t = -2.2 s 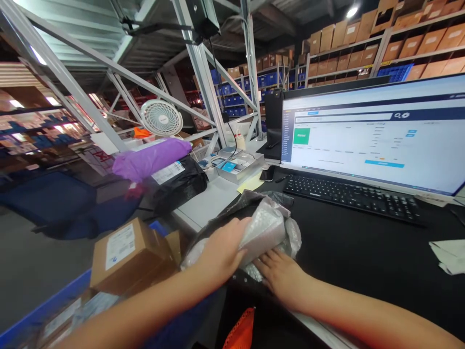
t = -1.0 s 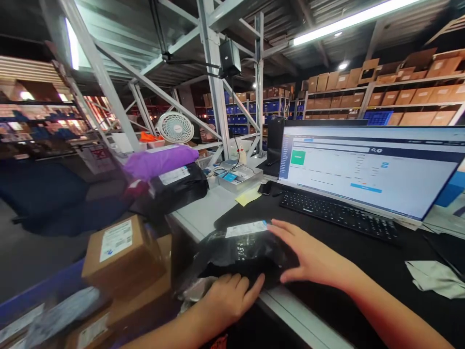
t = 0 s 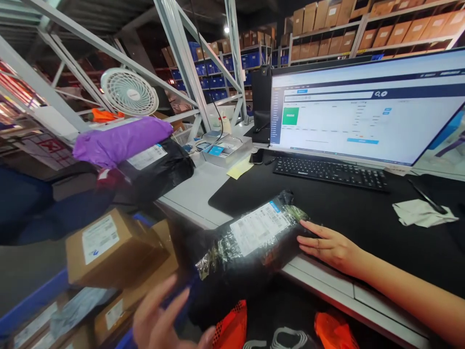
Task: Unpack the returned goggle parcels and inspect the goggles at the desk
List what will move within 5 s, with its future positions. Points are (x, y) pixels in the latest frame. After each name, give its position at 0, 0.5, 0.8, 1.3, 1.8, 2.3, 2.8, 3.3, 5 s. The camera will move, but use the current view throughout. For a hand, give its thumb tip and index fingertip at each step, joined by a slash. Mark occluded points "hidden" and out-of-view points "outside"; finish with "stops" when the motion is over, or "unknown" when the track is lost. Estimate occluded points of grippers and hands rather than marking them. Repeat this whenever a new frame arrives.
black plastic mailer bag with shipping label: (247, 254) (256, 237) (257, 223) (287, 232) (279, 233) (278, 226) (270, 226) (270, 224) (286, 246)
left hand: (210, 299)/(194, 266) (226, 252)/(227, 223) (231, 222)/(233, 203) (252, 219)/(262, 190) (240, 264)/(250, 253) (242, 224)/(233, 235) (240, 222)/(232, 235) (240, 221)/(232, 235) (251, 256)/(258, 252)
right hand: (314, 253)/(298, 249) (305, 231)/(296, 225) (309, 187)/(295, 188) (363, 264)/(335, 226) (334, 255)/(325, 251) (319, 220)/(322, 225) (276, 235)/(289, 221) (277, 223)/(292, 225) (381, 276)/(360, 224)

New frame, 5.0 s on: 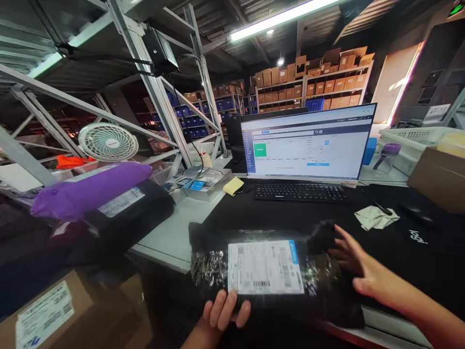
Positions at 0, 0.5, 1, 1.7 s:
black plastic mailer bag with shipping label: (269, 274) (255, 271) (261, 248) (262, 243)
left hand: (238, 296)/(244, 288) (246, 290)/(236, 278) (228, 256)/(231, 254) (231, 254)/(234, 256)
right hand: (343, 282)/(326, 238) (284, 309)/(278, 262) (295, 273)/(291, 257) (306, 275)/(290, 245)

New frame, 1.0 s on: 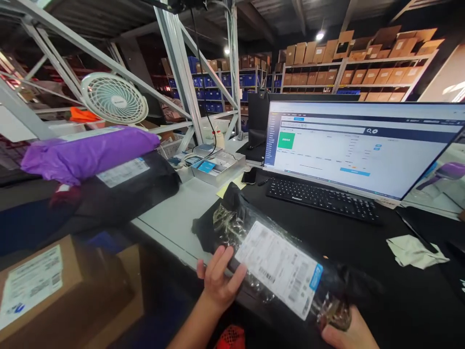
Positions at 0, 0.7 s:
left hand: (235, 266)/(239, 266) (240, 267)/(246, 278)
right hand: (324, 320)/(309, 283) (344, 334)/(313, 271)

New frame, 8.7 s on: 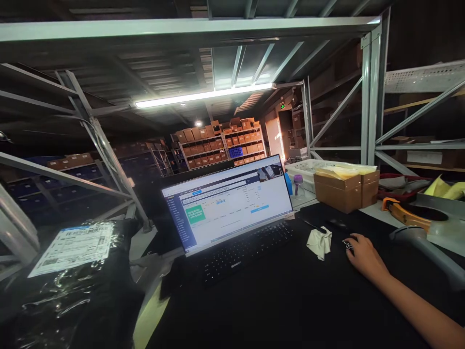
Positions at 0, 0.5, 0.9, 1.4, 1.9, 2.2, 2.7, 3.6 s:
slim black utility knife: (314, 226) (314, 226) (312, 220) (310, 211) (315, 218) (319, 223) (325, 232) (312, 286)
right hand: (349, 247)/(344, 242) (331, 236)/(329, 231) unknown

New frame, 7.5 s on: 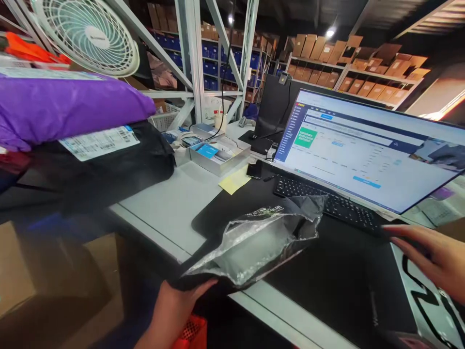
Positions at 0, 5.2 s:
black plastic mailer bag with shipping label: (251, 247) (188, 142)
left hand: (213, 279)/(207, 270) (256, 190)/(258, 176)

